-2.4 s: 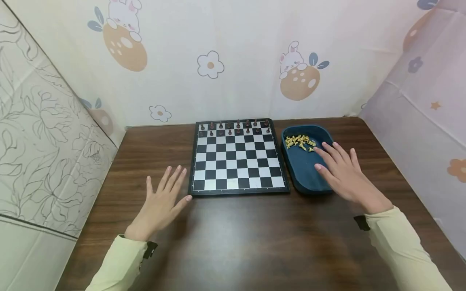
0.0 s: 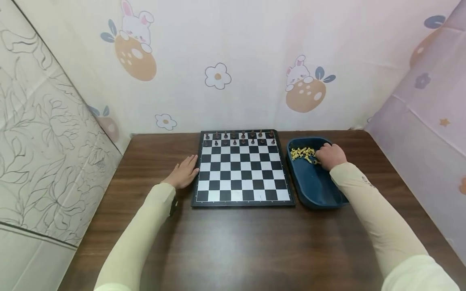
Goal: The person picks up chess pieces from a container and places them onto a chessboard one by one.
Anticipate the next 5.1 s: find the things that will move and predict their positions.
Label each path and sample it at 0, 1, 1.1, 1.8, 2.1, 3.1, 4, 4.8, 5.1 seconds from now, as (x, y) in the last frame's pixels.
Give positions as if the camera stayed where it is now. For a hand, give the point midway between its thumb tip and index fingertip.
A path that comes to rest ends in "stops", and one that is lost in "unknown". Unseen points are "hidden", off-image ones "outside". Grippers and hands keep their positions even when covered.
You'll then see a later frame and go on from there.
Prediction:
cream chess queen: hidden hidden hidden (317, 159) (315, 159) (305, 161) (272, 168) (249, 183) (244, 186)
right hand: (329, 161) (328, 162) (328, 161) (327, 160) (327, 159) (317, 160) (281, 166) (256, 180) (251, 182)

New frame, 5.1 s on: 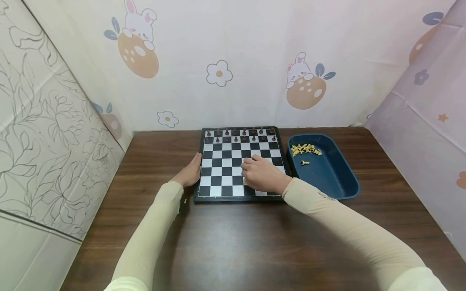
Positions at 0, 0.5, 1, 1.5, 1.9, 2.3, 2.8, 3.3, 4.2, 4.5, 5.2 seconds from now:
cream chess queen: (245, 181) (240, 184) (238, 189) stops
right hand: (252, 178) (247, 180) (245, 186) (246, 186) (252, 181) (264, 173) (289, 157) (304, 153) (317, 161) stops

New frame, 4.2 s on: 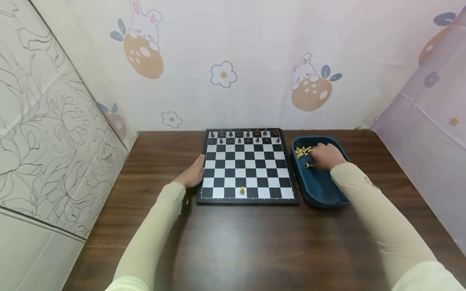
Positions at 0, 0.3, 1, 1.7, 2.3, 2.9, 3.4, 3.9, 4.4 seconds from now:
cream chess bishop: (309, 165) (308, 165) (310, 164) (316, 163) (309, 163) (302, 157) (283, 166) (269, 182) (264, 191)
right hand: (322, 163) (322, 166) (321, 163) (327, 163) (320, 162) (313, 156) (294, 164) (279, 179) (271, 187)

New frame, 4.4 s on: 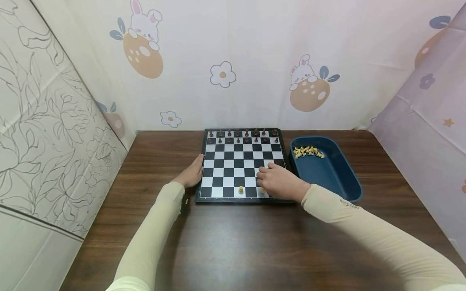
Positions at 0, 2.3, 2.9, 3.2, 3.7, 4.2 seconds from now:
right hand: (270, 187) (308, 160) (322, 154) (324, 154) (324, 152) (323, 149)

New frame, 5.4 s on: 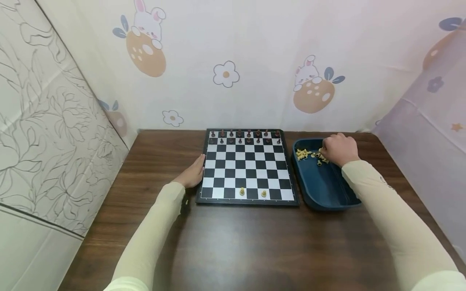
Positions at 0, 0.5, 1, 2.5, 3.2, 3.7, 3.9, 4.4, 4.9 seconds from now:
cream chess rook: (321, 151) (321, 154) (310, 162) (288, 193) stops
right hand: (335, 153) (335, 154) (322, 161) (295, 193) (308, 172) (325, 156) (327, 154) (326, 153) (322, 156)

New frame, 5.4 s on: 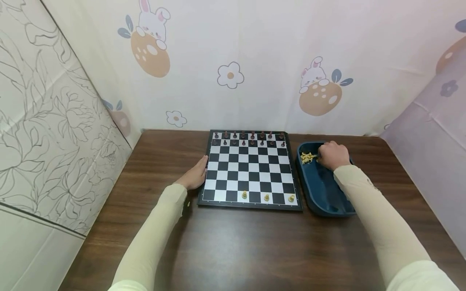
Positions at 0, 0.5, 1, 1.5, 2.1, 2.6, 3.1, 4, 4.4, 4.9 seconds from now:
cream chess pawn: hidden (322, 158) (320, 159) (304, 166) (290, 185) stops
right hand: (328, 160) (333, 160) (332, 159) (314, 167) (299, 186) (297, 186) (303, 178) (328, 160) (327, 160) (323, 162)

